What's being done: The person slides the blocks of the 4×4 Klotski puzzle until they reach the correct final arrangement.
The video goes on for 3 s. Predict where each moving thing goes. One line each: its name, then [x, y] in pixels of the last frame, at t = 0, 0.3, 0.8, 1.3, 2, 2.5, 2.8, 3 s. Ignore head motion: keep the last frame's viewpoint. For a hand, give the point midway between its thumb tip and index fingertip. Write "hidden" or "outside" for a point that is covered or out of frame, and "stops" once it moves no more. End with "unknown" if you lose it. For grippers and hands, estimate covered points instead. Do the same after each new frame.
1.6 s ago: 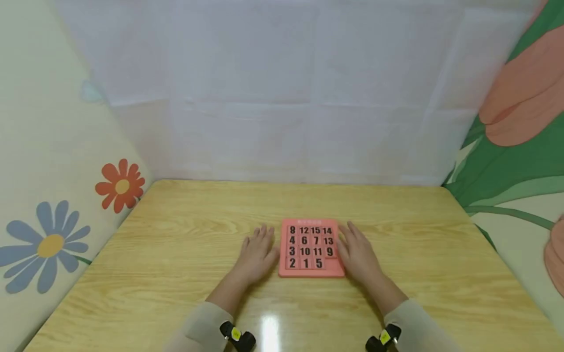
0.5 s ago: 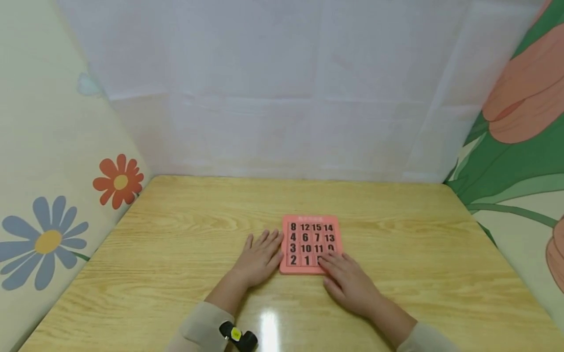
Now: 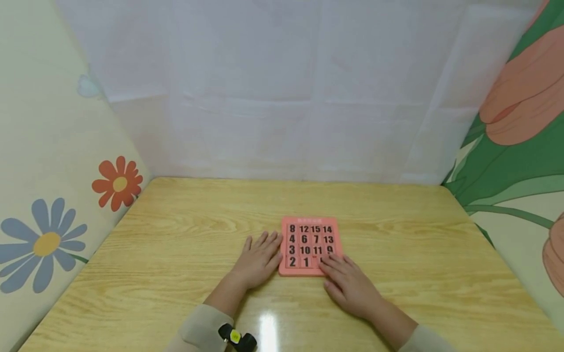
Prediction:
right hand: [303, 271] [307, 271] [311, 270] [294, 270] [291, 272] [296, 272] unknown

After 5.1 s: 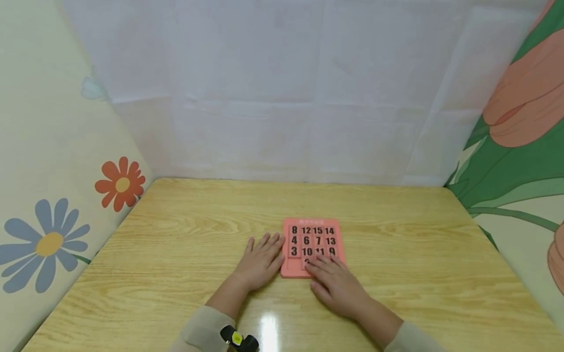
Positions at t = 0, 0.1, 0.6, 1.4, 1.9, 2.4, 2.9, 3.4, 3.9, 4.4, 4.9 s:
pink tile numbered 3: [294, 251] [294, 251] [294, 252] [294, 258] [294, 262] stops
right hand: [290, 272] [289, 271] [277, 259] unknown

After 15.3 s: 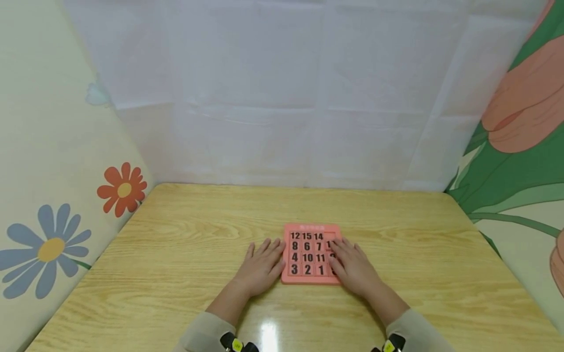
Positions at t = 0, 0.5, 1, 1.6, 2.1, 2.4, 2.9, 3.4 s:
pink tile numbered 9: [332, 258] [332, 258] [332, 258] [332, 258] [333, 257] [333, 254] [332, 248] [331, 247]
right hand: [312, 249] [310, 243] [310, 241] [314, 253] [315, 265] [314, 262] [313, 255] [313, 253]

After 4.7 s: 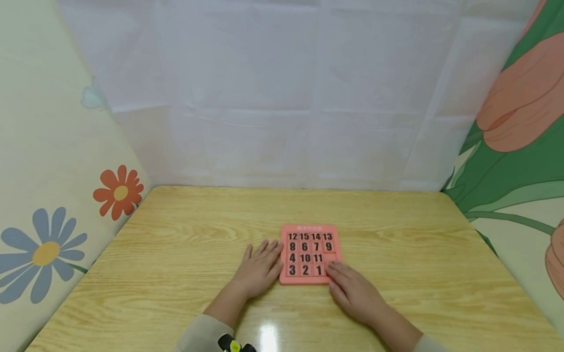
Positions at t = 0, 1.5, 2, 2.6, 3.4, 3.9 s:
pink tile numbered 1: [319, 271] [319, 270] [323, 270] [331, 270] hidden hidden
right hand: [308, 274] [296, 277] [299, 279] [308, 278] [298, 278] [283, 275]

